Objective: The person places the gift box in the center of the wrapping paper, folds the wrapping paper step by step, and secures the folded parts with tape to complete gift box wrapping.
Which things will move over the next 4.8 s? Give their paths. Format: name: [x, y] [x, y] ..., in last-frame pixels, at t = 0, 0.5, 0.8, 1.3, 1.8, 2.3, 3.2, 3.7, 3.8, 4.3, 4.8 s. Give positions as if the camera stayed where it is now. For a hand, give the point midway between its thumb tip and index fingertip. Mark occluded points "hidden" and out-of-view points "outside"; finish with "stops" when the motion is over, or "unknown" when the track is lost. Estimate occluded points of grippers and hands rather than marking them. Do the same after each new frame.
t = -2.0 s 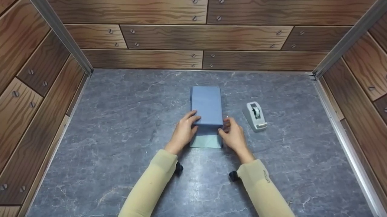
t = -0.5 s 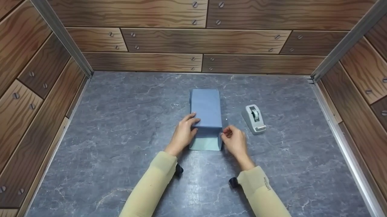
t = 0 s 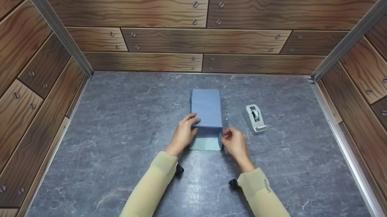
right hand: [228, 138] [228, 140] [228, 140] [227, 142] [227, 139] [228, 138] [223, 137] [219, 139] [218, 140] [216, 142] [216, 144]

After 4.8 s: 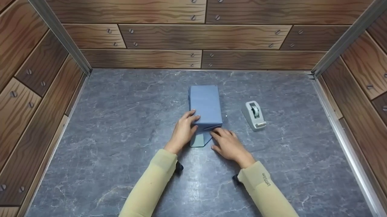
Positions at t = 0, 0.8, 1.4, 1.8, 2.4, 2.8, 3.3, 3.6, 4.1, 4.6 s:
right hand: [216, 141] [218, 142] [215, 150] [212, 154] [213, 148] [213, 150] [208, 159] [217, 144] [223, 125] [219, 123]

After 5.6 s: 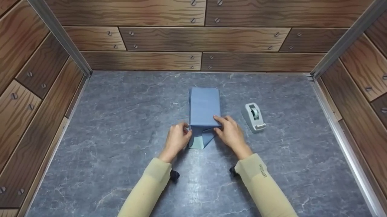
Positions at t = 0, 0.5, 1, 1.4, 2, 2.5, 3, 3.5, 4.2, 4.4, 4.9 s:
left hand: [196, 130] [196, 133] [196, 133] [196, 134] [196, 135] [196, 131] [196, 130] [195, 130] [195, 139] [197, 138] [204, 139]

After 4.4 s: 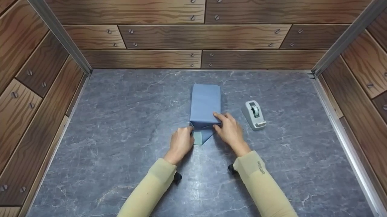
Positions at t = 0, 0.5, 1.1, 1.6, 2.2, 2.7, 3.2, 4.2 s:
left hand: [197, 136] [204, 137] [204, 139] [205, 138] [206, 142] [206, 142] [206, 143] [207, 147]

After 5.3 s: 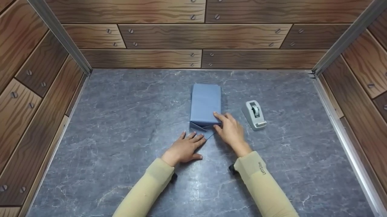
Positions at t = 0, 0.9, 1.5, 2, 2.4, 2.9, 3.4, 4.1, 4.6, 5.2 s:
left hand: [210, 149] [206, 146] [210, 147] [207, 144] [208, 145] [209, 143] [209, 143] [211, 141] [211, 138] [210, 132]

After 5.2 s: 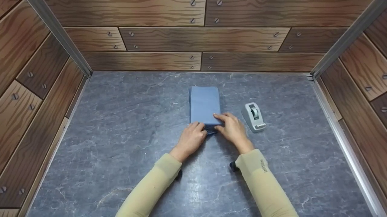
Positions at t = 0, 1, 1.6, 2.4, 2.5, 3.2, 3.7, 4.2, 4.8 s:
left hand: [210, 134] [213, 126] stops
right hand: [219, 123] [218, 124] [218, 123] [217, 125] [217, 125] [217, 125] [220, 123] [254, 117] [263, 124]

